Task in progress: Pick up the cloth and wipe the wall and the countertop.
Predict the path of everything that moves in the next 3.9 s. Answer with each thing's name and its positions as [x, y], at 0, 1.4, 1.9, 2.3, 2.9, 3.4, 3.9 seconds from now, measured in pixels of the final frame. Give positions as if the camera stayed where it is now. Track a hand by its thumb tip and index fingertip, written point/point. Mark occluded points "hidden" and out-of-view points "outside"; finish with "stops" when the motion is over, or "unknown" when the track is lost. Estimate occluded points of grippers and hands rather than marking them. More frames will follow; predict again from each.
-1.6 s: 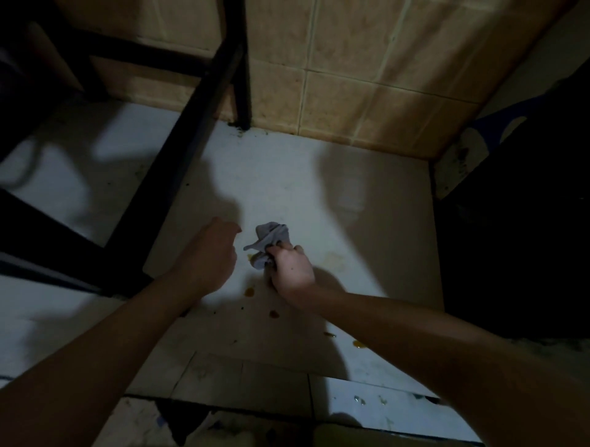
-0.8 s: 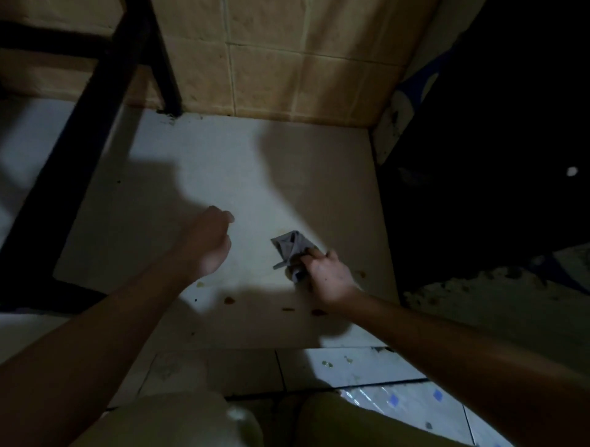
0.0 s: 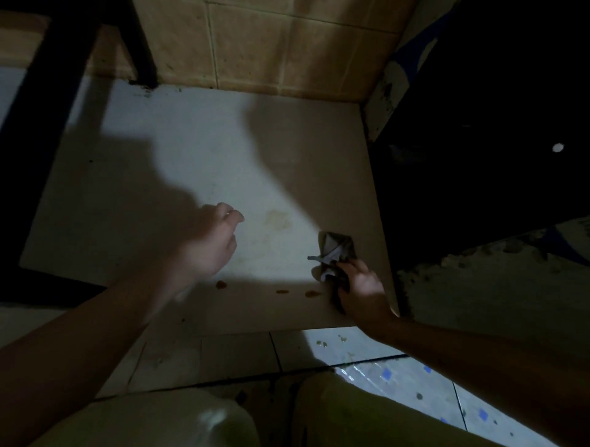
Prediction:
gray cloth: [334, 254] [194, 274] [279, 234] [281, 220] [256, 281] [353, 276] [321, 265]
left hand: [226, 237]/[236, 222] [166, 258]/[176, 236] [191, 245]/[202, 230] [190, 241]/[200, 223] [210, 243]/[221, 227] [247, 250]/[260, 234] [230, 244]/[240, 227]
right hand: [341, 285]/[337, 262] [230, 297]/[217, 295] [298, 253]/[284, 239] [293, 239]/[282, 229] [284, 310]/[267, 295] [375, 303]/[363, 277] [338, 303]/[326, 276]

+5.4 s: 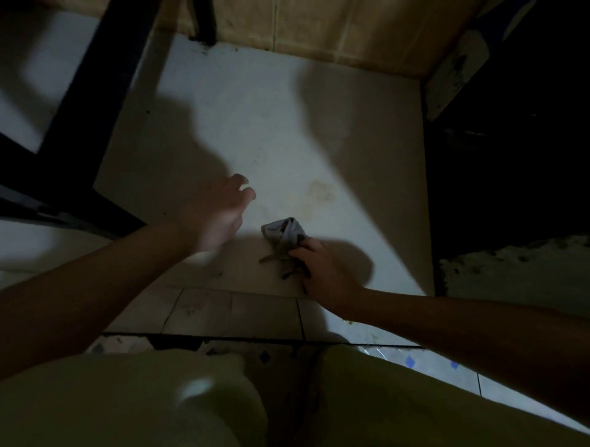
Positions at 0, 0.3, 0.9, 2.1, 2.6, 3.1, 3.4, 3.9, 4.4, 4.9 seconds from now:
gray cloth: [284, 241] [272, 239] [333, 212] [286, 174] [372, 120] [338, 120] [328, 135] [307, 154] [265, 211] [184, 281]
left hand: [236, 207]/[248, 190] [230, 203]/[244, 185] [238, 203]/[252, 187] [246, 183]/[257, 167] [251, 178]/[263, 157] [283, 165]/[291, 146] [285, 154]/[292, 136] [236, 194]/[243, 179] [188, 293]/[193, 262] outside
right hand: [302, 269]/[290, 249] [295, 266]/[279, 248] [351, 240]/[340, 222] [296, 195]/[288, 181] [384, 132]/[381, 120] [342, 139]/[335, 127] [341, 157]/[329, 146] [321, 173]/[306, 161] [286, 226]/[270, 220] [198, 266]/[167, 267]

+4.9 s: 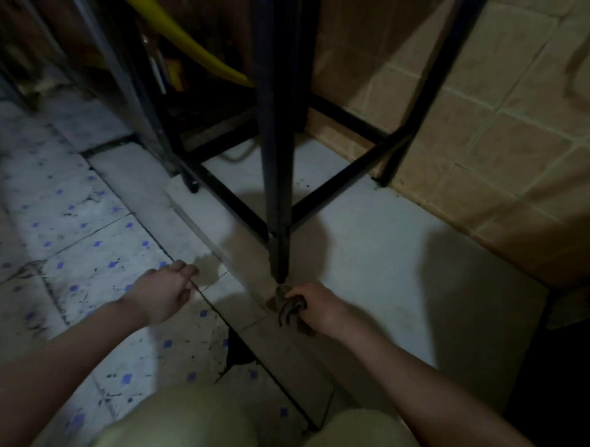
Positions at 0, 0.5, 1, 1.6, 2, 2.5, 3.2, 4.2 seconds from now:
gray cloth: [289, 307] [152, 269] outside hidden hidden hidden outside outside
left hand: [191, 285]/[199, 265] [61, 273]/[64, 253] outside unknown
right hand: [302, 304]/[286, 292] [171, 269]/[160, 270] [0, 195]/outside unknown

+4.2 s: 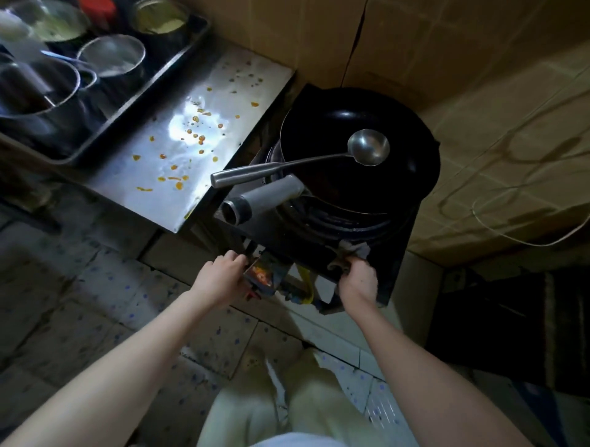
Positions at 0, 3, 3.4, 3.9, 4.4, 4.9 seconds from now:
gray cloth: [348, 253] [256, 210] [231, 211] [186, 191] [131, 192] [167, 203]
left hand: [246, 280]/[246, 260] [194, 192]/[204, 185] [141, 197]/[150, 185] [95, 204]/[106, 194] [61, 194]/[76, 183] [76, 192]/[92, 181]
right hand: [355, 274]/[348, 263] [258, 236]/[274, 226] [238, 220]/[241, 208] [192, 202]/[189, 183] [131, 198]/[123, 188] [174, 215]/[174, 198]

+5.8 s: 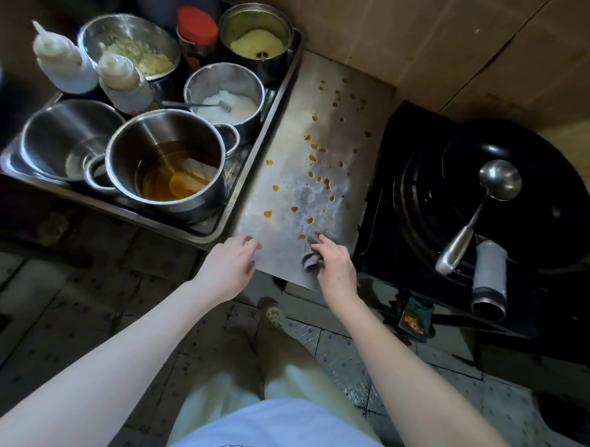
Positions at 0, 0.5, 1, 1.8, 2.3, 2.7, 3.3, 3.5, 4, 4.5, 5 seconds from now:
gray cloth: [313, 254] [296, 212] [281, 229] [267, 203] [274, 167] [270, 172] [334, 184] [305, 184] [346, 156] [285, 145] [277, 158]
left hand: [254, 260]/[260, 243] [245, 259]/[248, 243] [243, 254]/[246, 239] [254, 247]/[255, 230] [252, 241]/[254, 226] [254, 240]/[256, 224] [269, 218]/[276, 202] [272, 219]/[279, 202] [271, 206]/[280, 195] [278, 191]/[284, 180] [275, 193]/[279, 182]
right hand: [325, 263]/[313, 244] [308, 219]/[294, 206] [286, 241]/[277, 227] [276, 214]/[265, 207] [289, 170]/[275, 162] [281, 181]/[268, 173] [349, 203]/[340, 188] [321, 203]/[312, 188] [355, 168]/[353, 157] [304, 153]/[292, 145] [302, 170]/[284, 160]

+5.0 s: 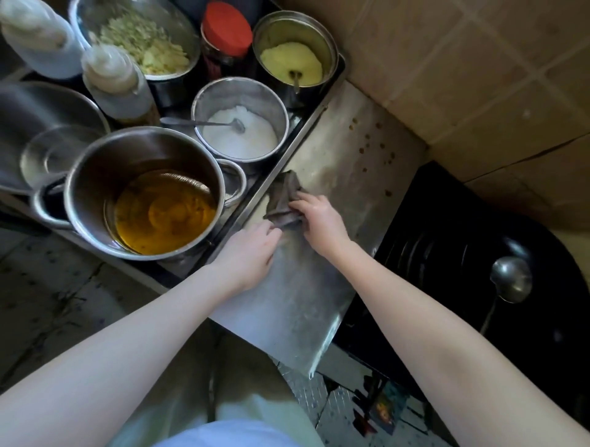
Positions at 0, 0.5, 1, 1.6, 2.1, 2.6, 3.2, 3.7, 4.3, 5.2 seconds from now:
gray cloth: [283, 199] [365, 164] [318, 154] [359, 176] [346, 119] [387, 165] [375, 159] [343, 174] [346, 104] [320, 173]
left hand: [272, 248]/[279, 233] [281, 235]/[287, 223] [298, 213]/[300, 203] [307, 199]/[310, 188] [304, 197]/[307, 185] [310, 203]/[314, 191] [313, 205]/[319, 191] [316, 201]/[320, 189] [305, 193]/[307, 182] [292, 220]/[294, 209]
right hand: [308, 220]/[291, 203] [377, 182]/[371, 171] [339, 169]/[327, 154] [373, 201]/[367, 180] [366, 134]/[354, 126] [397, 183]/[392, 171] [388, 179]/[385, 162] [364, 196]/[355, 175] [357, 119]/[348, 106] [341, 197]/[327, 177]

